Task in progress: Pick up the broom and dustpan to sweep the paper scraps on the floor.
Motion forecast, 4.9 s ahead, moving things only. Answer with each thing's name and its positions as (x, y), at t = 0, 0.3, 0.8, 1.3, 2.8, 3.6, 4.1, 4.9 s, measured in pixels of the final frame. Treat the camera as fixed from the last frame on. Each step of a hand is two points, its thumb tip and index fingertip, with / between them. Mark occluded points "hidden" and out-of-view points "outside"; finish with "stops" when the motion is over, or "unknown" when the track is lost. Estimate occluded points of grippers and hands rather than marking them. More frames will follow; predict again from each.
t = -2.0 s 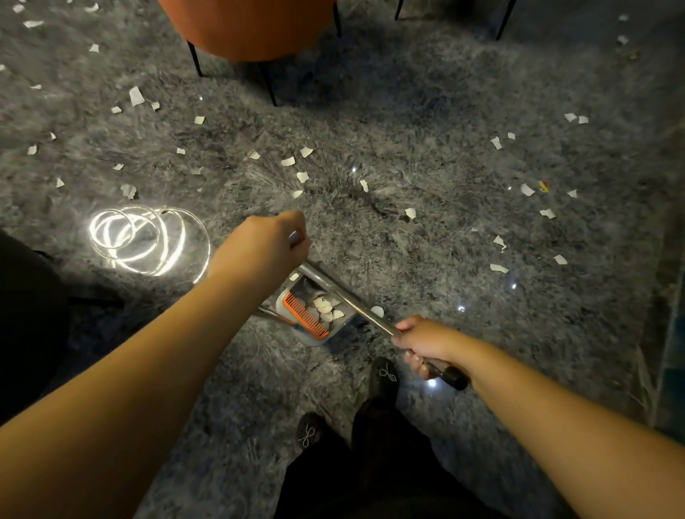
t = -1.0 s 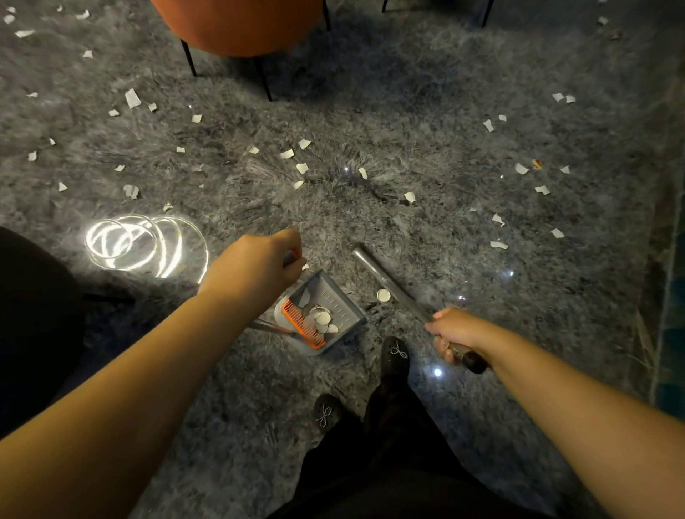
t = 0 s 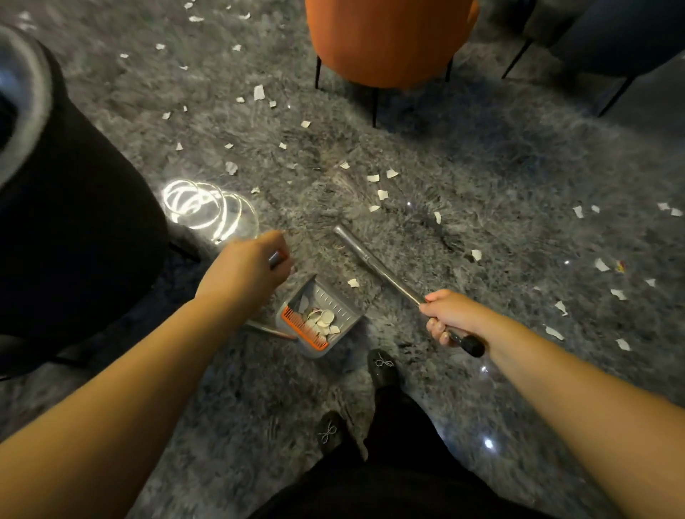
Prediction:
metal-handled broom: (401, 287) (392, 270) (370, 261) (340, 223) (336, 206) (428, 119) (411, 114) (376, 156)
grey dustpan with orange comb: (319, 317) (316, 285) (320, 266) (272, 261) (246, 190) (351, 89) (354, 76) (336, 111)
left hand: (292, 259)/(281, 257) (294, 238)/(282, 237) (285, 223)/(275, 223) (206, 230)/(197, 233) (216, 153)/(208, 151) (340, 44)/(334, 44) (339, 43)/(333, 42) (337, 56)/(331, 55)
right hand: (420, 308)/(421, 297) (404, 285)/(404, 286) (403, 265)/(399, 263) (364, 230)/(359, 230) (352, 225)/(360, 218) (436, 124)/(440, 128) (420, 122)/(421, 128) (390, 170)/(389, 169)

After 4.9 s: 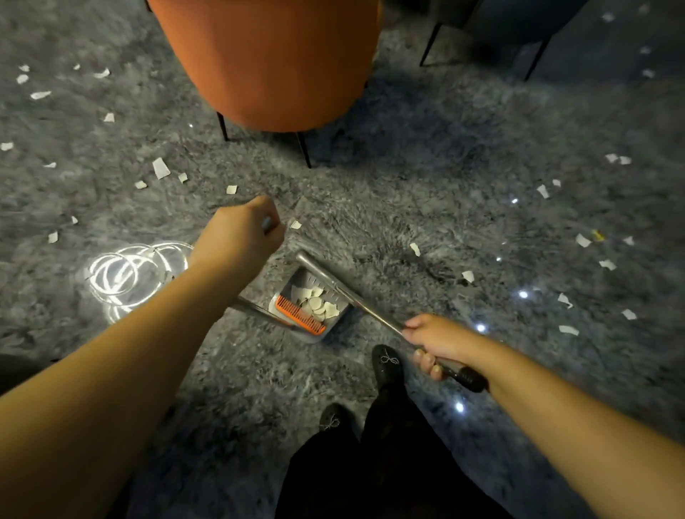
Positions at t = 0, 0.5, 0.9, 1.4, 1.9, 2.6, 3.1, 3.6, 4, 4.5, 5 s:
metal-handled broom: (375, 314) (461, 273) (509, 225) (495, 215) (544, 215) (588, 260) (573, 250) (640, 278) outside outside outside
grey dustpan with orange comb: (311, 303) (388, 261) (448, 203) (472, 180) (495, 170) (562, 190) (568, 189) (612, 200) outside outside outside
left hand: (282, 224)/(272, 227) (366, 194)/(358, 192) (459, 140)/(452, 139) (467, 121)/(460, 119) (506, 118)/(501, 114) (601, 153)/(597, 147) (601, 148)/(593, 143) (648, 153)/(640, 147) outside outside outside
right hand: (403, 333)/(398, 327) (478, 296)/(475, 292) (523, 243)/(523, 245) (527, 230)/(517, 232) (555, 237)/(553, 233) (588, 284)/(590, 286) (590, 276)/(591, 276) (629, 307)/(630, 302) outside outside outside

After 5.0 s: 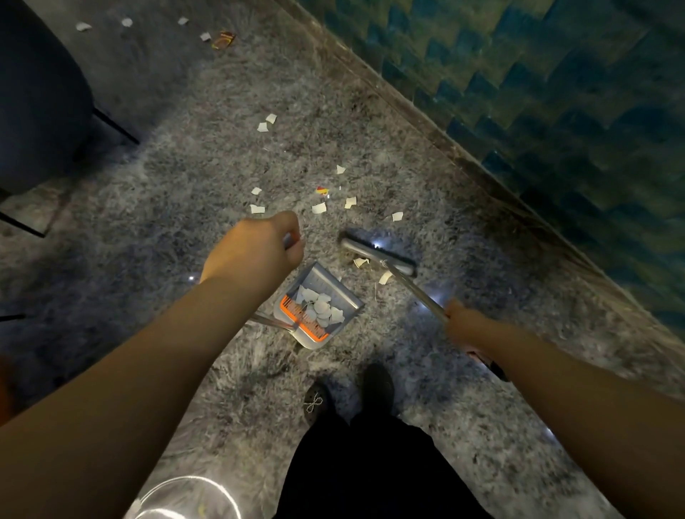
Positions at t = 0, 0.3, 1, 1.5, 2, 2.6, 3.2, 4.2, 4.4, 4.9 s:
metal-handled broom: (417, 293) (398, 309) (384, 303) (451, 227) (461, 165) (443, 159) (393, 117) (349, 106) (332, 120) (325, 111)
grey dustpan with orange comb: (317, 306) (298, 316) (288, 319) (341, 221) (387, 146) (386, 137) (298, 132) (274, 88) (273, 93) (259, 128)
small yellow wrapper: (321, 192) (321, 192) (321, 192) (321, 192) (321, 192) (321, 192) (321, 192) (312, 200) (303, 208) (277, 232)
white paper scrap: (385, 277) (377, 291) hidden hidden hidden hidden hidden hidden hidden hidden
white paper scrap: (350, 202) (350, 202) (350, 202) (350, 202) (350, 202) (350, 202) (350, 202) (328, 203) hidden hidden
left hand: (302, 241)/(292, 244) (291, 248)/(283, 252) (275, 252)/(266, 252) (320, 169)/(310, 166) (376, 87)/(370, 85) (360, 86)/(354, 83) (248, 83)/(240, 80) (233, 66)/(228, 63) (236, 67)/(229, 68) (199, 111)/(192, 111)
right hand: (451, 322)/(452, 313) (428, 336)/(428, 331) (405, 330)/(409, 330) (474, 250)/(476, 260) (484, 178)/(487, 190) (468, 170)/(474, 168) (410, 126)/(420, 136) (370, 108)/(375, 111) (353, 120)/(355, 119) (346, 112)/(347, 110)

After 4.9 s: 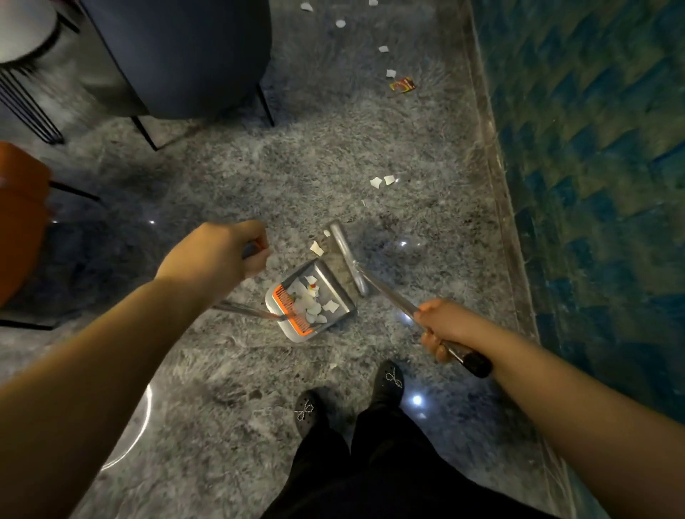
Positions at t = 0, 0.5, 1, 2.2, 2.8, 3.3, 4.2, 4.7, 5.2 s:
metal-handled broom: (396, 300) (358, 272) (354, 199) (332, 187) (399, 120) (441, 84) (411, 91) (443, 32) outside
grey dustpan with orange comb: (308, 301) (244, 297) (243, 222) (245, 184) (311, 99) (357, 59) (348, 55) outside outside
small yellow wrapper: (312, 289) (286, 282) (274, 263) (277, 255) (326, 188) (335, 184) hidden hidden hidden
left hand: (265, 253)/(260, 249) (191, 231)/(184, 231) (209, 160)/(202, 159) (211, 127)/(203, 125) (280, 50)/(276, 47) (339, 19)/(336, 15) (326, 11)/(322, 8) outside outside
right hand: (415, 314)/(415, 319) (378, 288)/(376, 293) (376, 208)/(377, 214) (350, 190)/(349, 193) (415, 135)/(413, 137) (456, 97)/(459, 99) (431, 100)/(432, 96) (457, 44)/(460, 41) outside

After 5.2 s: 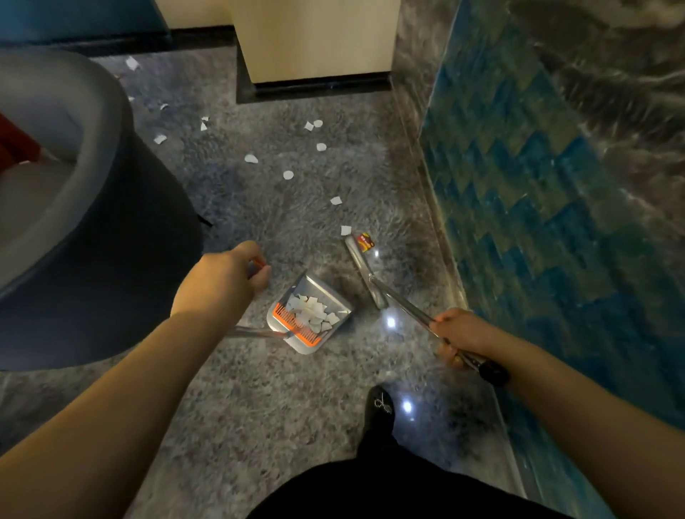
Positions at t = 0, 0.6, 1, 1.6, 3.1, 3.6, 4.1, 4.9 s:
metal-handled broom: (412, 310) (403, 201) (387, 185) (371, 176) (321, 115) (323, 102) (317, 121) (314, 114)
grey dustpan with orange comb: (308, 312) (314, 194) (308, 164) (324, 145) (264, 78) (252, 78) stops
red and yellow snack wrapper: (365, 242) (365, 242) (365, 242) (312, 258) (295, 204) (286, 203) (282, 204) (277, 207)
white paper scrap: (336, 200) (336, 200) (336, 200) (336, 200) (336, 200) (336, 200) (336, 200) (307, 154)
left hand: (267, 267)/(259, 271) (288, 154)/(281, 153) (297, 126)/(294, 126) (306, 109)/(301, 108) (262, 40)/(257, 41) (250, 39)/(245, 41) (256, 42)/(251, 46) (246, 44)/(240, 47)
right hand: (431, 323)/(436, 331) (421, 213)/(424, 214) (401, 197)/(402, 200) (390, 182)/(391, 183) (336, 120)/(338, 116) (336, 107)/(338, 105) (333, 117)/(337, 130) (329, 118)/(326, 113)

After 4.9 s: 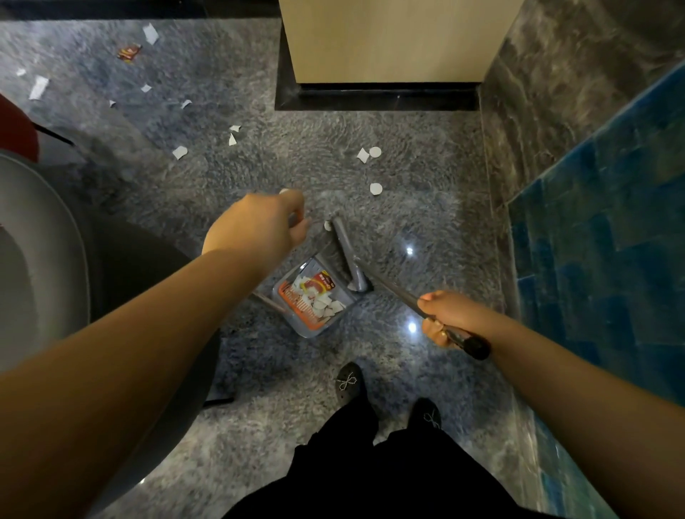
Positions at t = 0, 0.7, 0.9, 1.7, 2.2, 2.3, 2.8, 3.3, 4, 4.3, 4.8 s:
metal-handled broom: (399, 293) (403, 269) (398, 241) (338, 156) (345, 120) (353, 112) (414, 55) (431, 40) (395, 77) (396, 68) (336, 87)
grey dustpan with orange comb: (314, 296) (297, 280) (287, 247) (265, 141) (261, 123) (267, 110) (322, 58) (352, 27) (349, 30) (338, 41) (266, 81)
red and yellow snack wrapper: (315, 284) (296, 269) (283, 234) (260, 122) (253, 100) (260, 86) (321, 27) (353, 4) (347, 5) (335, 13) (259, 60)
white paper scrap: (361, 272) (312, 264) (299, 231) hidden hidden hidden hidden hidden hidden hidden hidden
left hand: (306, 219)/(295, 221) (251, 217)/(243, 219) (234, 192)/(225, 195) (218, 109)/(209, 111) (213, 97)/(205, 89) (224, 85)/(215, 83) (293, 27)/(287, 27) outside outside (303, 13)/(297, 10) (199, 62)/(193, 60)
right hand: (422, 302)/(422, 307) (425, 279)/(433, 282) (420, 253)/(427, 255) (359, 147)/(356, 159) (368, 120)/(366, 126) (374, 115)/(372, 116) (436, 67)/(438, 56) (450, 48)/(458, 45) (417, 79)/(418, 83) (416, 68)/(419, 66) (359, 82)/(358, 83)

